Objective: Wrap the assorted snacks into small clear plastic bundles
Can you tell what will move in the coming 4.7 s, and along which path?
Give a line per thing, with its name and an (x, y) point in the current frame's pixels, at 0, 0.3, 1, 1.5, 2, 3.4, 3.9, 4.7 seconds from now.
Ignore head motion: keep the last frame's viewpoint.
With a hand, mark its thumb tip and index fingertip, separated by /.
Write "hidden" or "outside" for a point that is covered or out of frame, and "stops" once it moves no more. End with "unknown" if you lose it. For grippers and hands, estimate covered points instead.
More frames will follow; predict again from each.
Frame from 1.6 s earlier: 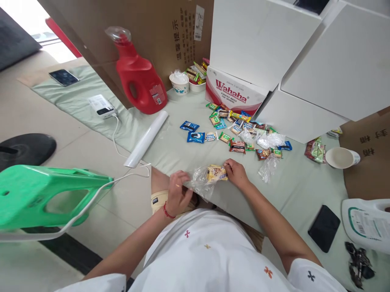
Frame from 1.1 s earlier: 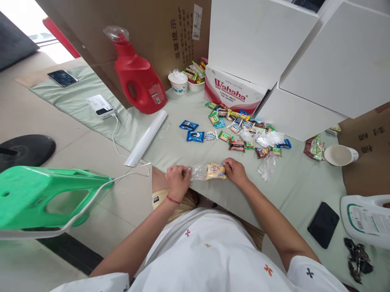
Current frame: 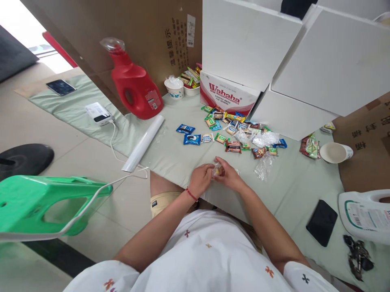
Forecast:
yellow snack packets: (218, 170) (216, 174) (215, 171) (219, 168) (216, 170) (304, 162) (315, 139) (315, 139)
small clear plastic wrap: (218, 170) (224, 174) (215, 172) (219, 168) (216, 170) (305, 162) (315, 139) (315, 139)
crumpled clear plastic piece: (263, 167) (263, 167) (263, 167) (263, 167) (263, 167) (263, 167) (263, 167) (247, 177)
green and brown snack bundle: (310, 146) (310, 146) (310, 146) (310, 146) (310, 146) (310, 146) (323, 131) hidden
left hand: (210, 169)/(216, 168) (213, 173)/(217, 168) (216, 172)/(212, 170) (211, 165)/(208, 170) (217, 166)/(210, 168) (212, 177)/(214, 176) (214, 180)/(218, 180) (250, 181)/(245, 177)
right hand: (216, 174)/(215, 158) (229, 170)/(229, 166) (221, 170)/(220, 173) (206, 186)/(207, 172) (223, 184)/(220, 170) (317, 156)/(316, 158) (319, 143)/(316, 141) (260, 166)/(258, 169)

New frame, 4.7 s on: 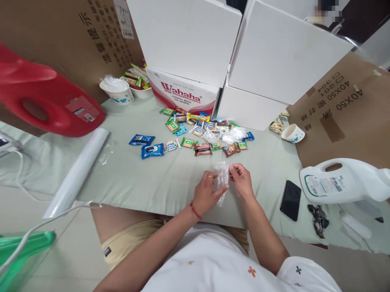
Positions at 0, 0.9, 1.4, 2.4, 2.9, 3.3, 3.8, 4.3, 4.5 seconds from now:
crumpled clear plastic piece: (222, 178) (203, 183) (200, 177) (229, 163) (230, 162) (267, 127) hidden hidden hidden
paper cup with blue print: (119, 93) (119, 93) (119, 93) (117, 91) (128, 88) (195, 152) (204, 166) stops
wad of clear plastic: (114, 84) (114, 84) (114, 84) (113, 84) (123, 84) (195, 148) (205, 163) (221, 148) (227, 142)
left hand: (224, 184)/(218, 181) (197, 178)/(200, 184) (198, 173)/(198, 178) (122, 106)/(117, 99) (132, 99)/(131, 97) (190, 162)/(194, 160) (204, 175)/(206, 179) (198, 178)/(200, 181) (196, 176)/(199, 178)
right hand: (231, 166)/(230, 169) (215, 179)/(215, 180) (204, 174)/(203, 178) (233, 163)/(234, 163) (233, 161)/(234, 162) (266, 127)/(265, 126) (209, 177)/(201, 158) unknown

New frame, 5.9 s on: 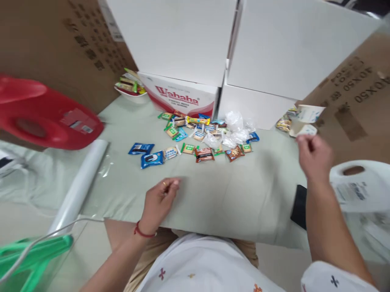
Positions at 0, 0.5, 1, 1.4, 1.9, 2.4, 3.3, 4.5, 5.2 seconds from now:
paper cup with blue print: (310, 114) (299, 108) stops
white square dish: (132, 93) (132, 93) (129, 98) (127, 125) (186, 119) (240, 140) (297, 135) (295, 139) (295, 139)
bunch of assorted snack packets: (130, 83) (130, 83) (129, 89) (128, 115) (173, 110) (194, 133) stops
dark blue cookie packet: (152, 160) (152, 160) (152, 160) (152, 160) (152, 160) (152, 160) (169, 156) (187, 172) (187, 172)
dark blue cookie packet: (141, 148) (141, 148) (141, 148) (141, 148) (141, 148) (141, 148) (148, 148) (150, 152) (150, 152)
large clear plastic sheet: hidden hidden hidden hidden hidden hidden hidden (220, 191) (203, 190)
small ball of clear plastic: hidden hidden hidden hidden hidden hidden hidden (226, 187) (238, 173)
left hand: (177, 182)/(180, 182) (142, 112)/(141, 106) (145, 111)/(142, 106) (141, 138)/(147, 138) (175, 127)/(172, 130) (213, 143)/(215, 144) (168, 157)/(163, 153) (217, 186)/(217, 189) (198, 191)/(191, 190)
right hand: (299, 137)/(297, 137) (242, 185)/(240, 182) (242, 184)/(241, 183) (243, 184)/(241, 181) (244, 183)/(241, 180) (258, 185)/(253, 173) (283, 145)/(286, 139) (231, 185)/(232, 184) unknown

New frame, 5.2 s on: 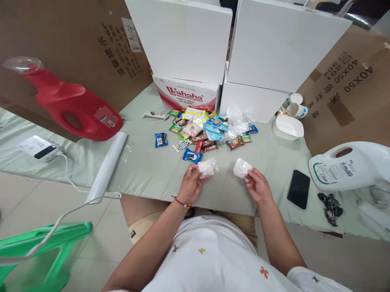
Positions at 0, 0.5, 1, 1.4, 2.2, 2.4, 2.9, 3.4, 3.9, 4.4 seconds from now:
large clear plastic sheet: (207, 168) (216, 179) (231, 177) (247, 179) (235, 179) (233, 176) (236, 190) (226, 185) (231, 186) (221, 187)
small ball of clear plastic: (237, 156) (243, 148) stops
left hand: (202, 167)/(197, 170) (216, 174)/(211, 176) (225, 181)/(219, 170) (216, 170)/(215, 174) (214, 171)/(209, 176) (235, 184)/(229, 189) (201, 179)/(197, 180) (193, 169)/(188, 175) (209, 183)/(207, 191) (205, 194)/(198, 194)

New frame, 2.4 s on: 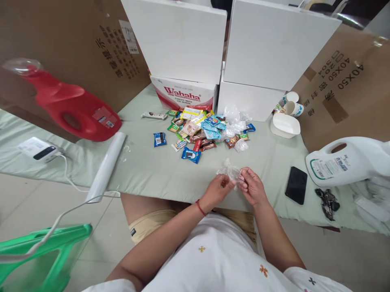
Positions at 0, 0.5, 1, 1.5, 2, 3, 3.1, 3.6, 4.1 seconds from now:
large clear plastic sheet: (230, 173) (234, 185) (224, 181) (229, 182) (218, 183) (226, 187) (228, 188) (220, 179) (217, 173)
left hand: (232, 180)/(227, 186) (199, 175)/(195, 177) (191, 167)/(186, 173) (207, 180)/(205, 188) (203, 190)/(196, 191) (208, 195)/(199, 202) (205, 196)/(195, 202) (209, 182)/(202, 192) (192, 178)/(187, 187)
right hand: (243, 170)/(244, 175) (264, 169)/(265, 172) (257, 170)/(255, 170) (213, 181)/(210, 183) (239, 169)/(238, 172) (254, 158)/(256, 162) (254, 156)/(257, 159) (234, 161)/(232, 174) (235, 159)/(237, 165)

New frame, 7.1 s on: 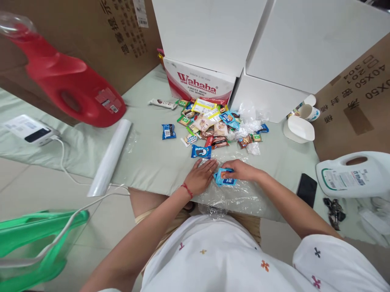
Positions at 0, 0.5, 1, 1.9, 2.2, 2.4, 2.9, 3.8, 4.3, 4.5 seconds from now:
light blue cracker packets: (229, 119) (228, 118) (239, 110) (225, 176) (223, 179) (222, 186) (223, 184) (223, 177) stops
single light blue cracker packet: hidden hidden hidden (235, 114) (235, 114) (235, 114) (235, 114) (235, 114) (239, 100) (239, 141)
right hand: (222, 180)/(222, 176) (236, 128)/(232, 119) (239, 113)/(240, 105) (227, 177)/(227, 175) (226, 187)/(221, 169) (226, 190)/(221, 182) (231, 185)/(223, 179) (240, 124)/(237, 124) (244, 102)/(245, 106) (245, 138)/(247, 143)

